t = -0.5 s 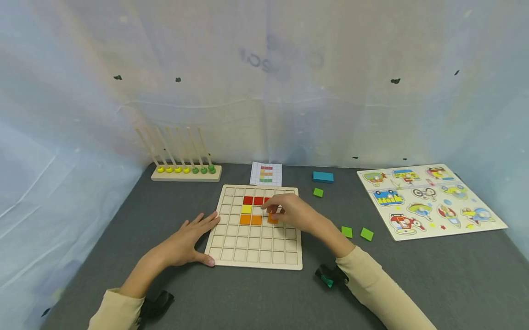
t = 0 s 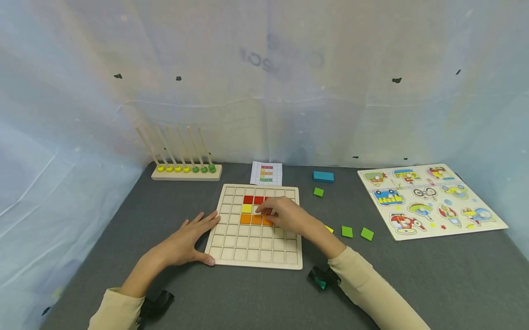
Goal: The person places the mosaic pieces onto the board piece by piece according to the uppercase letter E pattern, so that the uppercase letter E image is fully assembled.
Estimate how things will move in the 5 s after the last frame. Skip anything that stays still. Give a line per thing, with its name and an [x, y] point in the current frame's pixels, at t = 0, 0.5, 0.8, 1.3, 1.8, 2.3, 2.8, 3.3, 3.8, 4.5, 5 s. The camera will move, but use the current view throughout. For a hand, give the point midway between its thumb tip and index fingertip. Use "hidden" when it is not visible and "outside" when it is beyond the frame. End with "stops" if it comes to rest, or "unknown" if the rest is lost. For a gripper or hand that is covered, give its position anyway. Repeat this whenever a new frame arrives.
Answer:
yellow square tile: [330, 229] [330, 229] [330, 229] [330, 229] [326, 231] [322, 227] [305, 225] [283, 225] [258, 226] [245, 228] [243, 230]
right hand: [257, 217] [259, 219] [275, 216] [311, 222] [319, 233] [313, 224] [296, 221] [274, 220] [249, 222] [235, 223] [235, 225]

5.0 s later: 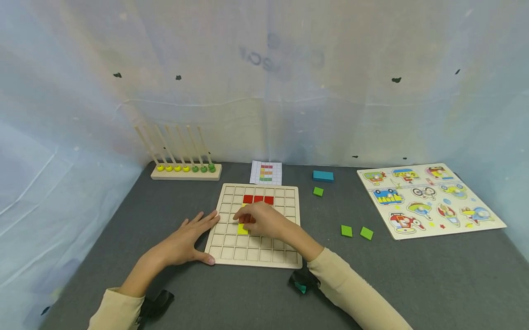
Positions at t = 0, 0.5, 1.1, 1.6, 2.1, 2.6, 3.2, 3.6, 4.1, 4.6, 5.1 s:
green square tile: [318, 192] [318, 192] [318, 191] [318, 191] [316, 198] [309, 205] [284, 214] [269, 221] [250, 232] [241, 242] [242, 240]
right hand: [235, 224] [243, 218] [296, 191] [311, 191] [309, 198] [300, 198] [274, 207] [257, 215] [238, 225] [228, 236] [236, 232]

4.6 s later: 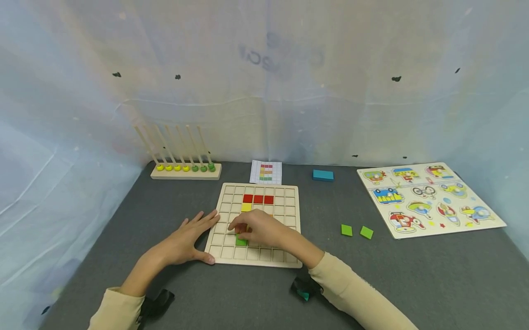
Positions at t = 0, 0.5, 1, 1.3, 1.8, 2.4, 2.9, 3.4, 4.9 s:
green square tile: [346, 230] [346, 230] [346, 230] [346, 230] [346, 230] [345, 232] [335, 229] [307, 227] [254, 240]
right hand: [228, 236] [236, 232] [285, 215] [315, 216] [338, 226] [336, 227] [324, 224] [297, 223] [242, 237]

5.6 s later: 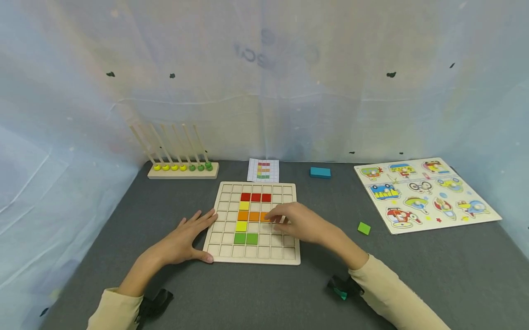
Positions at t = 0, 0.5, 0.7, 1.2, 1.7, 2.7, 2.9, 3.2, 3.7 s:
green square tile: [364, 228] [364, 228] [364, 228] [360, 226] [347, 227] [299, 226] [287, 229] [273, 231] hidden
right hand: [266, 225] [330, 217] [348, 219] [352, 224] [339, 221] [289, 222] [278, 224] [261, 228] unknown

